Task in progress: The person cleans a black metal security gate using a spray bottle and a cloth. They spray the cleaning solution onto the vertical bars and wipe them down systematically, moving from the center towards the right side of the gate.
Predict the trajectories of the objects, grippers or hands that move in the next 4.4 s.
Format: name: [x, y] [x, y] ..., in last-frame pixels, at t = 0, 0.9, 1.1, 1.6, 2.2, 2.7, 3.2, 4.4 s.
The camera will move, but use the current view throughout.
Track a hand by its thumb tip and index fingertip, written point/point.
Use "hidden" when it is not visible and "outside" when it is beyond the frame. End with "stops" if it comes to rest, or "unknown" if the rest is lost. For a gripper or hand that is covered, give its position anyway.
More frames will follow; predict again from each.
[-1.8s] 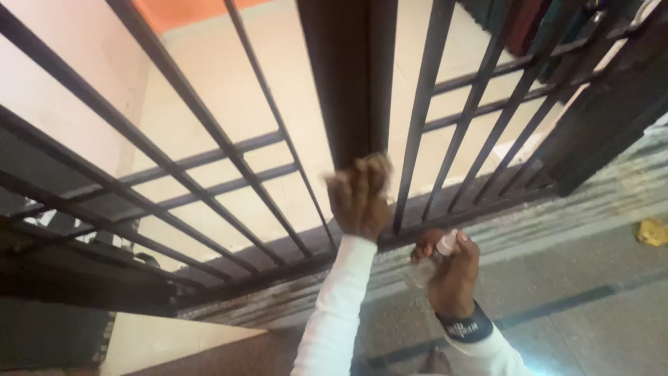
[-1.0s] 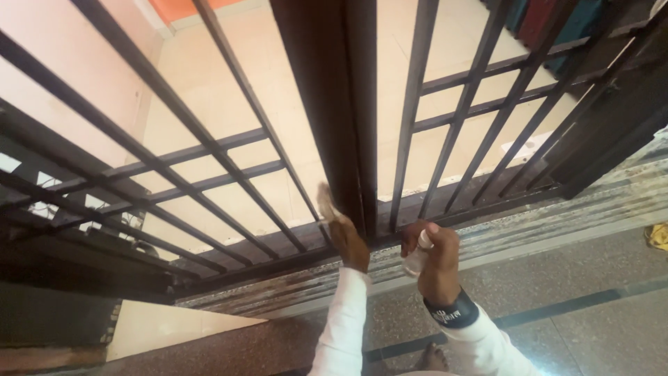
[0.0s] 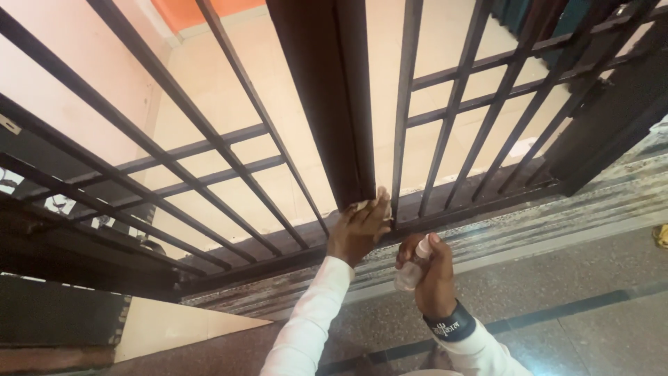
beige cloth: [373, 205] [328, 194] [308, 133] [352, 181] [361, 170] [320, 130] [318, 135] [323, 191]
small clear spray bottle: [413, 267] [413, 282] [410, 280] [414, 269] [426, 225] [400, 180] [400, 179] [396, 177]
left hand: [394, 230]/[387, 196] [342, 203]/[320, 172] [330, 156]/[297, 104] [386, 198]/[364, 172] [404, 189]/[388, 156] [368, 147]/[311, 122] [369, 148]/[304, 125] [331, 205]/[328, 173]
right hand: [436, 235]/[412, 257] [430, 249]/[410, 270] [427, 247]/[407, 267] [431, 240]/[408, 261] [459, 191]/[417, 216] [384, 168]/[410, 114] [390, 173]/[410, 116] [394, 173]/[410, 117]

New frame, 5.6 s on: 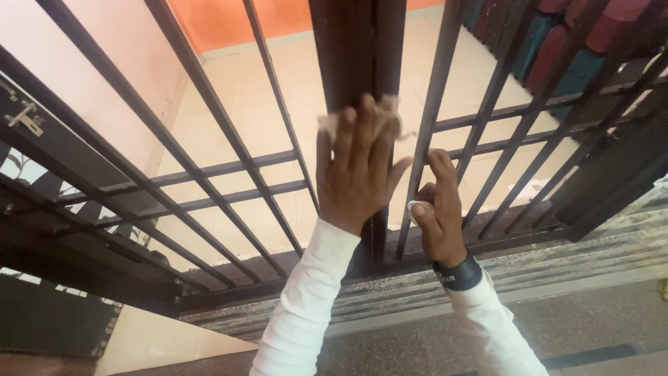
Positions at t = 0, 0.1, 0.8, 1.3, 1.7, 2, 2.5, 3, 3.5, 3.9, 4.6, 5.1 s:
beige cloth: [367, 117] [364, 114] [324, 168] [360, 204] [333, 127] [353, 136] [358, 123] [353, 107] [344, 111] [350, 99] [355, 173] [365, 195]
small clear spray bottle: [417, 209] [420, 207] [410, 210] [408, 212] [412, 214] [412, 211] [409, 212] [408, 214] [422, 246] [416, 265] [423, 221] [432, 223]
left hand: [411, 161]/[389, 118] [415, 153]/[380, 112] [357, 198]/[321, 149] [394, 232]/[388, 204] [382, 161]/[341, 124] [405, 170]/[370, 131] [416, 164]/[384, 115] [409, 142]/[372, 99] [388, 150]/[348, 112] [400, 140]/[363, 100] [391, 198]/[374, 166] [395, 217]/[377, 191]
right hand: [416, 201]/[432, 151] [421, 202]/[436, 150] [408, 205]/[424, 153] [404, 209]/[418, 154] [410, 209]/[426, 153] [409, 209]/[422, 155] [406, 209]/[420, 155] [406, 211]/[421, 155] [450, 232]/[407, 207] [436, 250]/[398, 248] [450, 184]/[413, 212] [469, 186]/[427, 214]

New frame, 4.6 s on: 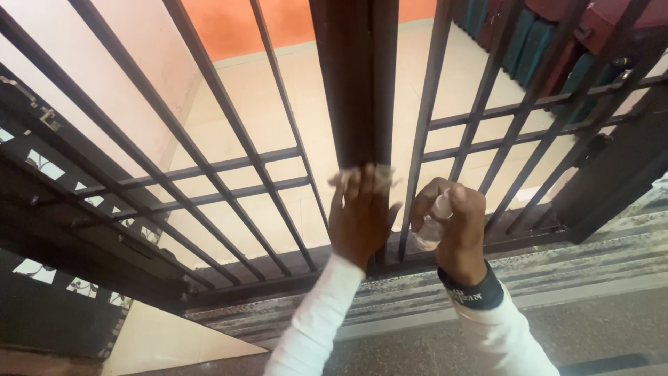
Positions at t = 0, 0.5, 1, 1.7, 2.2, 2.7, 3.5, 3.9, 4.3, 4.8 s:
beige cloth: [365, 176] [375, 199] [385, 113] [395, 88] [366, 56] [347, 161] [375, 204] [375, 179] [373, 204] [363, 214]
small clear spray bottle: [433, 223] [442, 225] [437, 247] [428, 260] [423, 268] [423, 273] [429, 286] [432, 296] stops
left hand: [401, 202]/[384, 170] [405, 221]/[387, 195] [445, 153]/[413, 108] [448, 140]/[425, 86] [435, 108]/[388, 61] [367, 170]/[341, 135] [411, 223]/[383, 197] [413, 197]/[388, 178] [410, 217]/[384, 195] [398, 228]/[377, 207]
right hand: [461, 187]/[423, 216] [479, 189]/[437, 217] [463, 217]/[432, 244] [442, 231]/[419, 255] [435, 238]/[412, 258] [432, 243]/[411, 262] [441, 255]/[420, 278] [442, 262]/[419, 281] [445, 265]/[425, 289] [446, 262]/[428, 279]

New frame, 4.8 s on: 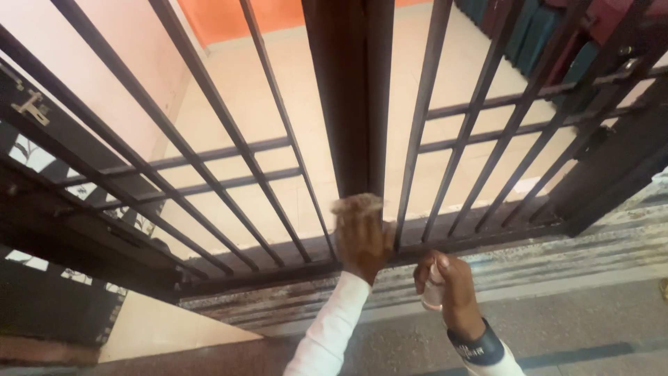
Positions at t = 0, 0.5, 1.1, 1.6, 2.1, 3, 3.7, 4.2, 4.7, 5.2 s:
beige cloth: [359, 206] [374, 172] [373, 95] [375, 195] [364, 49] [355, 113] [393, 79] [392, 174] [392, 212] [358, 151]
small clear spray bottle: [433, 288] [424, 292] [426, 294] [423, 294] [420, 300] [411, 304] [423, 309] [439, 320] [447, 331] [438, 336]
left hand: [395, 220]/[373, 198] [407, 198]/[387, 169] [426, 132]/[393, 88] [409, 217]/[386, 187] [422, 106]/[377, 54] [415, 163]/[364, 113] [428, 144]/[406, 94] [386, 205]/[381, 198] [393, 253]/[385, 228] [388, 182]/[377, 148]
right hand: [444, 254]/[425, 270] [430, 257]/[414, 280] [430, 259]/[416, 286] [427, 260]/[412, 287] [422, 266]/[410, 294] [408, 269]/[400, 300] [421, 274]/[413, 303] [437, 284]/[428, 312] [447, 293]/[436, 320] [435, 299]/[426, 325]

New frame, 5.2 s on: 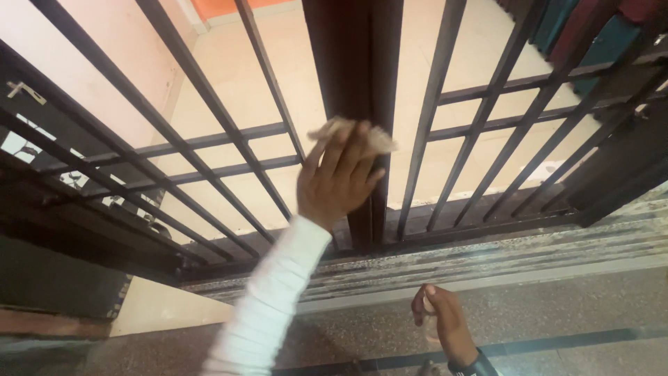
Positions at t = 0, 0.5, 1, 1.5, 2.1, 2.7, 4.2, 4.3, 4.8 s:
beige cloth: [353, 135] [349, 200] [358, 224] [379, 199] [363, 155] [348, 211] [365, 256] [365, 249] [420, 219]
small clear spray bottle: [431, 324] [424, 319] [421, 320] [421, 328] [424, 330] [412, 326] [386, 279] [382, 282] [356, 284]
left hand: [383, 168]/[372, 132] [346, 216]/[340, 175] [386, 239]/[356, 215] [408, 226]/[392, 197] [402, 182]/[369, 147] [339, 241]/[340, 198] [394, 284]/[357, 251] [398, 283]/[367, 255] [372, 290]/[364, 278]
right hand: [430, 287]/[420, 312] [420, 285]/[413, 311] [418, 285]/[411, 312] [416, 293]/[409, 320] [417, 293]/[413, 321] [405, 291]/[400, 319] [393, 255]/[376, 250] [385, 252]/[377, 253] [430, 228]/[436, 217]

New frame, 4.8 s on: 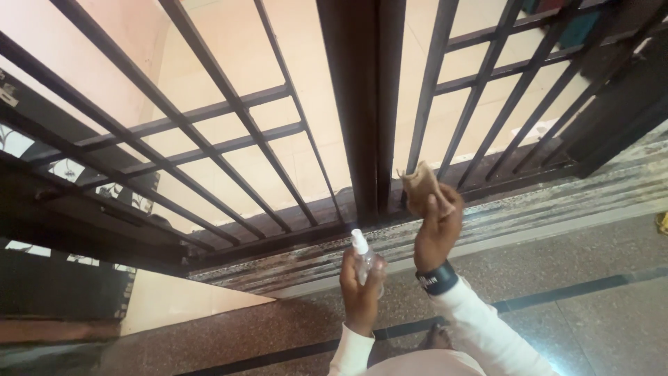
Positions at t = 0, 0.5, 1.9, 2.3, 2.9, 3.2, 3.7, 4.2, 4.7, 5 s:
beige cloth: [423, 189] [393, 199] [381, 202] [390, 152] [395, 112] [387, 200] [389, 188] [388, 211] [388, 145] [377, 185]
small clear spray bottle: [364, 259] [339, 267] [332, 224] [342, 214] [341, 213] [322, 212] [332, 222] [356, 239] [345, 251] [340, 258]
left hand: [381, 263]/[371, 253] [354, 270]/[347, 253] [350, 228]/[339, 211] [363, 215]/[348, 203] [363, 210]/[349, 201] [343, 205]/[325, 196] [342, 215]/[311, 181] [366, 234]/[350, 207] [358, 251]/[334, 222] [355, 258]/[331, 230]
right hand: [434, 196]/[438, 186] [390, 205]/[399, 185] [376, 206]/[384, 181] [396, 167]/[402, 132] [392, 123]/[412, 90] [383, 201]/[392, 185] [388, 195]/[401, 172] [384, 219]/[395, 203] [383, 157]/[401, 135] [363, 204]/[362, 187]

